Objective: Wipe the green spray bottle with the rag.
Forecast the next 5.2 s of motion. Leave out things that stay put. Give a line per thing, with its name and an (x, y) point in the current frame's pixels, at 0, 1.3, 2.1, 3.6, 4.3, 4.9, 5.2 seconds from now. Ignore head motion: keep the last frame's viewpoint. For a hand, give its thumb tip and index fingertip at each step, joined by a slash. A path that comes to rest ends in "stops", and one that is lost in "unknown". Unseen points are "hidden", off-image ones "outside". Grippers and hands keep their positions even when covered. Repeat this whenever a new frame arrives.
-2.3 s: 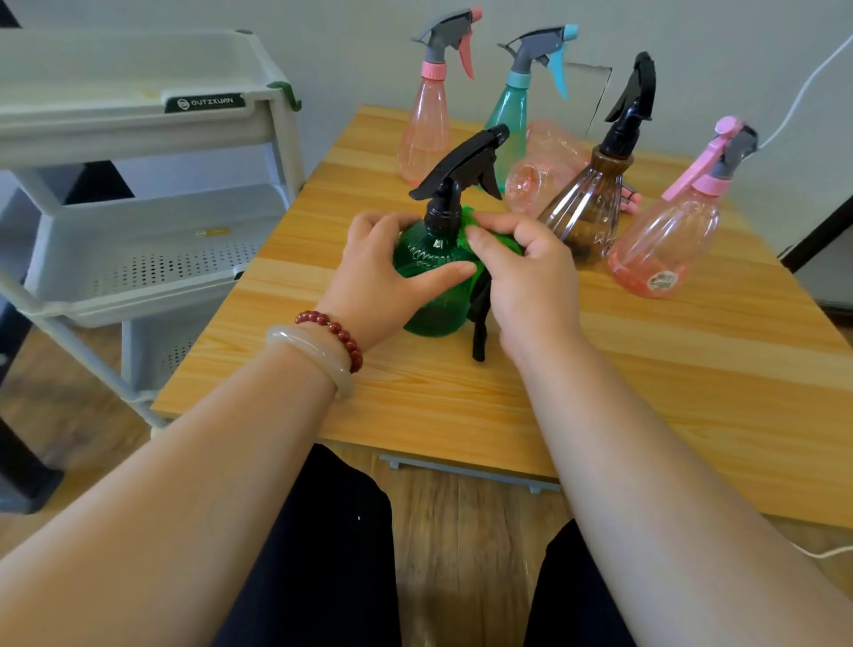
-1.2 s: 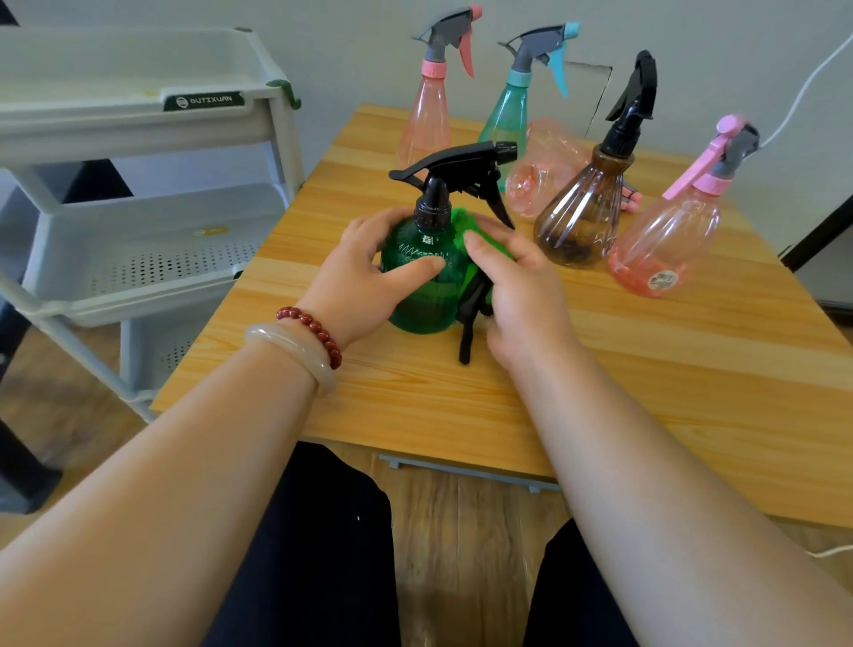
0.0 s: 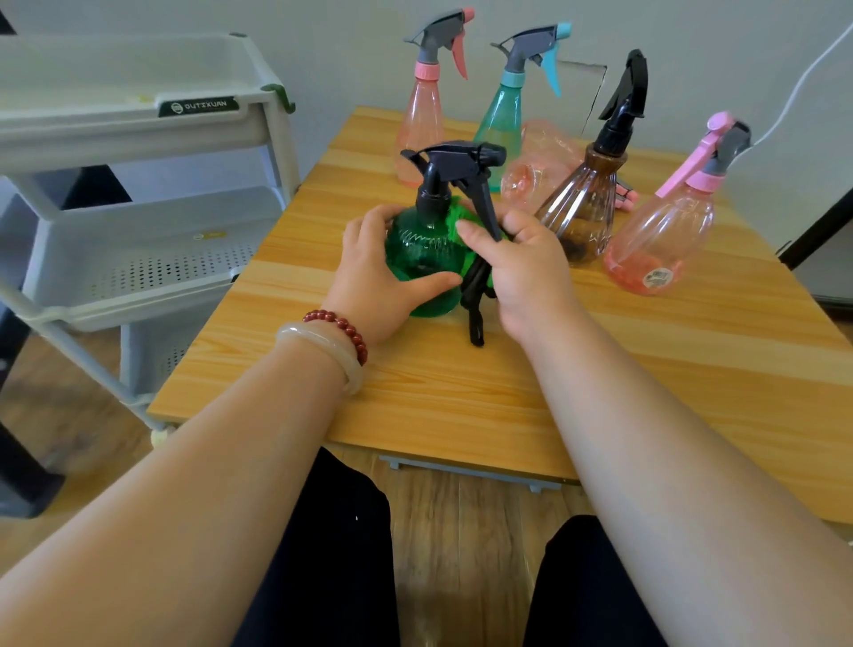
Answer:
green spray bottle with black trigger: (429, 243) (424, 254) (428, 253) (421, 255) stops
green and black rag: (473, 253) (474, 253) (475, 254) (459, 259) (458, 269) (464, 268) (469, 266)
left hand: (455, 277)/(407, 208) (443, 281)/(422, 212) (473, 257)/(440, 213) (449, 258)/(409, 210) (453, 255)/(413, 213) (448, 247)/(414, 207) (437, 247)/(412, 207)

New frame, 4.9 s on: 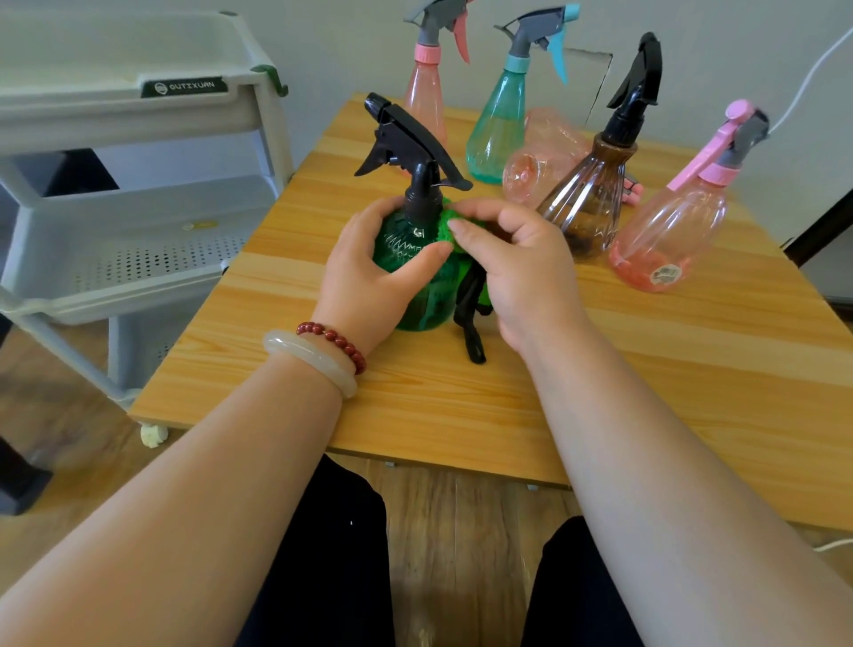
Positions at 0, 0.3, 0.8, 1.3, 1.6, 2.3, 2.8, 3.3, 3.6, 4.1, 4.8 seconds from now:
green and black rag: (465, 263) (471, 261) (472, 258) (468, 265) (467, 265) (470, 270) (468, 265) (463, 260) (467, 254) (470, 277) (456, 278)
left hand: (449, 241)/(413, 197) (437, 240)/(411, 197) (451, 251)/(404, 198) (445, 249)/(398, 205) (443, 248)/(398, 198) (437, 246)/(395, 205) (449, 255)/(400, 202) (444, 251)/(407, 204) (441, 251)/(408, 203) (457, 264)/(402, 205) (439, 251)/(395, 202)
right hand: (450, 222)/(447, 208) (456, 230)/(456, 212) (456, 228)/(455, 204) (456, 240)/(456, 219) (457, 235)/(459, 215) (458, 238)/(465, 221) (458, 228)/(462, 210) (448, 220)/(446, 205) (449, 217)/(446, 200) (467, 229)/(456, 219) (457, 243)/(442, 211)

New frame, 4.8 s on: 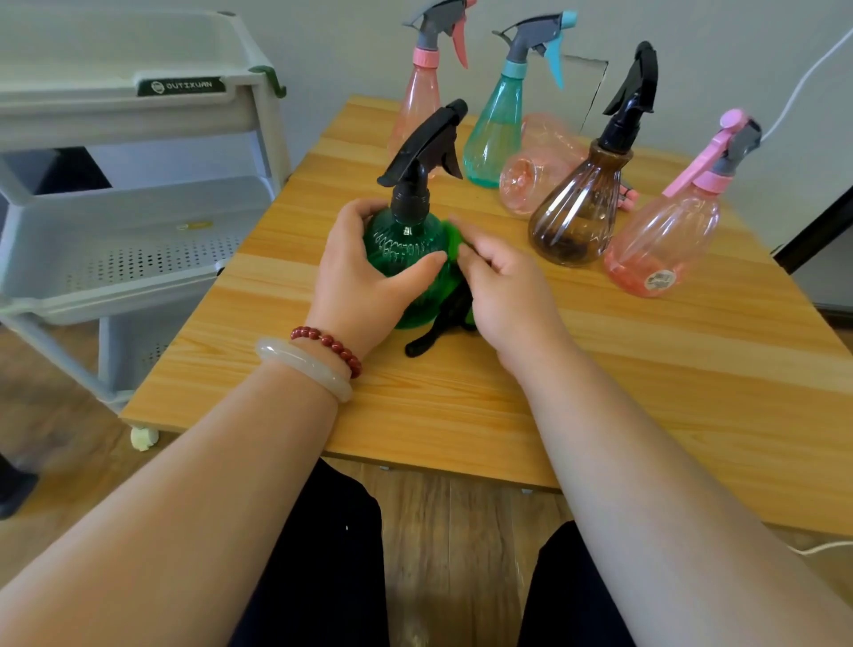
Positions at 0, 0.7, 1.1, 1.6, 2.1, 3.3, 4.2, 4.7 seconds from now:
green and black rag: (454, 282) (457, 266) (461, 269) (455, 275) (463, 305) (467, 272) (469, 268) (474, 266)
left hand: (438, 254)/(395, 205) (438, 258)/(392, 204) (446, 258)/(395, 205) (435, 258)/(390, 202) (446, 260)/(393, 208) (442, 256)/(399, 204) (448, 255)/(405, 208) (440, 250)/(423, 211)
right hand: (456, 247)/(442, 214) (452, 234)/(447, 207) (455, 233)/(453, 210) (455, 239)/(450, 218) (452, 262)/(446, 246) (448, 226)/(444, 206) (459, 233)/(462, 214) (460, 230)/(466, 211)

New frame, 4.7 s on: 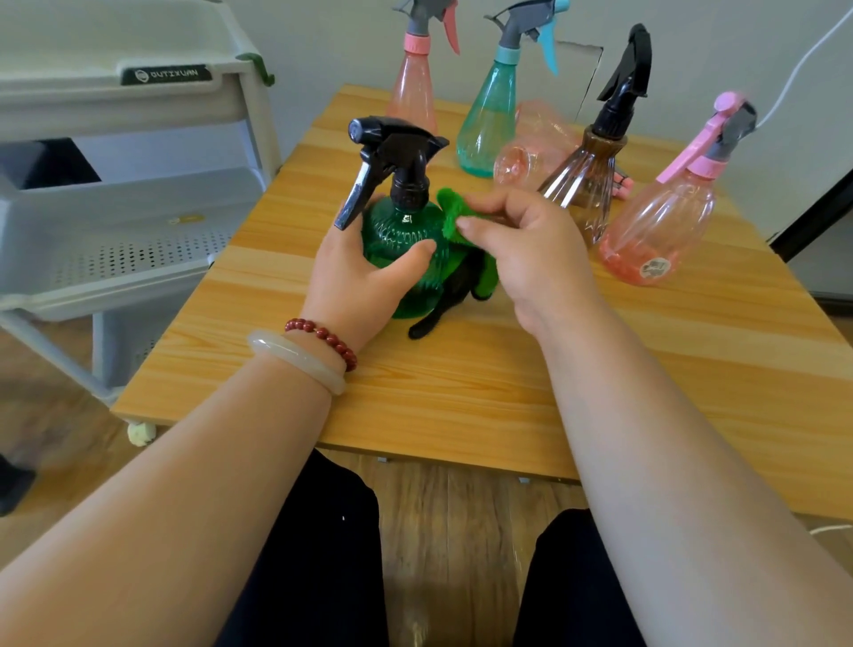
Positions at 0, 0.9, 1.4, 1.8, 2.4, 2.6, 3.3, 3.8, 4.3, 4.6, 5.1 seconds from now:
green spray bottle with black trigger: (404, 239) (409, 240) (406, 236) (406, 237) (406, 236) (410, 238) (438, 215) (458, 221) (487, 249) (488, 256) (480, 258)
green and black rag: (465, 255) (468, 275) (464, 289) (466, 294) (463, 281) (461, 252) (488, 213) (490, 223) (541, 245) (541, 245) (523, 254)
left hand: (431, 240)/(413, 200) (446, 259)/(396, 199) (443, 252)/(396, 193) (434, 249)/(388, 193) (429, 249)/(388, 193) (446, 260)/(402, 195) (452, 176)/(419, 181) (483, 184)/(447, 182) (511, 203)/(472, 209) (510, 204)/(475, 219) (507, 202)/(451, 216)
right hand: (451, 219)/(456, 199) (461, 237)/(461, 220) (458, 247)/(450, 235) (460, 265)/(450, 249) (461, 243)/(452, 226) (459, 222)/(452, 204) (483, 217)/(483, 172) (497, 230)/(489, 184) (547, 245)/(546, 198) (547, 248)/(537, 204) (531, 254)/(523, 211)

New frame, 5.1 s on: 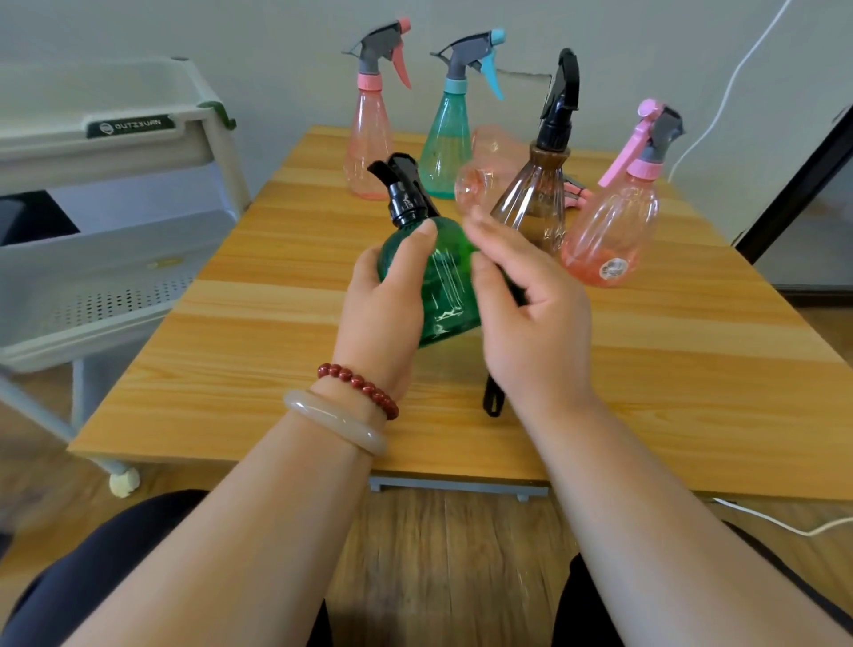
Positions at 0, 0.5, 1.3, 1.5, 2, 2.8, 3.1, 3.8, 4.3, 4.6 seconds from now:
green spray bottle with black trigger: (431, 268) (420, 264) (431, 273) (430, 272) (418, 271) (425, 275) (442, 278) (445, 265) (448, 269) (448, 272)
green and black rag: (469, 260) (448, 277) (482, 263) (474, 278) (458, 311) (466, 324) (478, 278) (496, 254) (494, 249) (484, 264)
left hand: (442, 210)/(405, 232) (439, 204)/(398, 224) (444, 214)/(414, 236) (443, 215)/(424, 237) (439, 212)/(411, 240) (443, 218)/(418, 243) (446, 218)/(438, 252) (433, 217)/(450, 244) (446, 207)/(424, 232) (444, 211)/(440, 231)
right hand: (476, 258)/(465, 219) (455, 272)/(438, 240) (461, 261)/(454, 229) (458, 287)/(452, 264) (445, 321)/(433, 304) (453, 333)/(444, 317) (463, 289)/(458, 270) (478, 260)/(480, 231) (470, 253)/(470, 214) (462, 273)/(462, 239)

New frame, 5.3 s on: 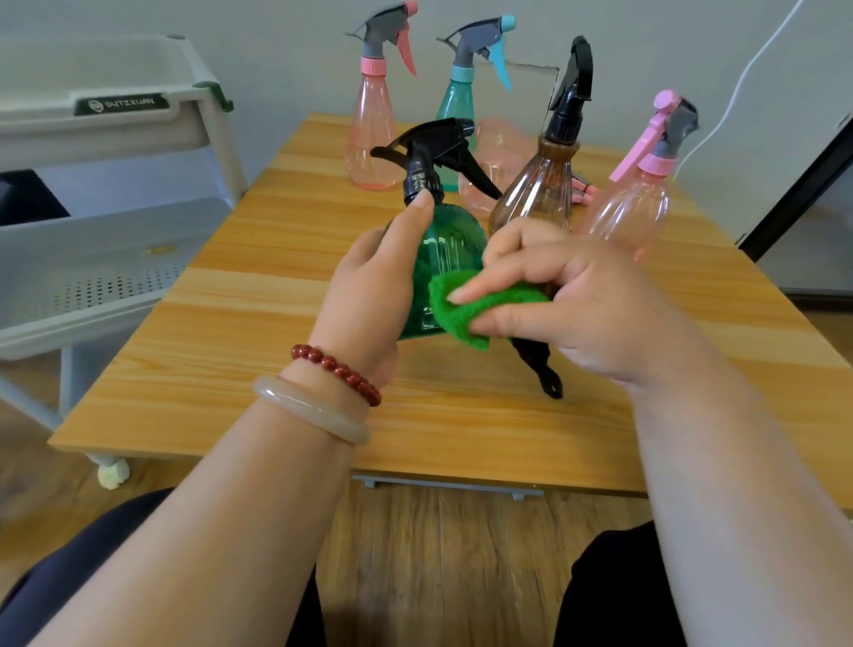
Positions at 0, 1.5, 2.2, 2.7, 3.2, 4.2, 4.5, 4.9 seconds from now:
green spray bottle with black trigger: (437, 253) (461, 254) (453, 255) (446, 257) (433, 253) (437, 231) (461, 246) (453, 240)
green and black rag: (480, 307) (522, 239) (496, 245) (475, 269) (464, 296) (479, 252) (501, 243) (509, 237)
left hand: (437, 189)/(433, 222) (430, 191)/(446, 247) unknown
right hand: (456, 330)/(444, 291) (500, 220)/(499, 193) (467, 252)/(467, 218) (447, 288)/(439, 254) (443, 313)/(431, 283) (462, 256)/(458, 218) (483, 252)/(480, 210) (492, 246)/(485, 209)

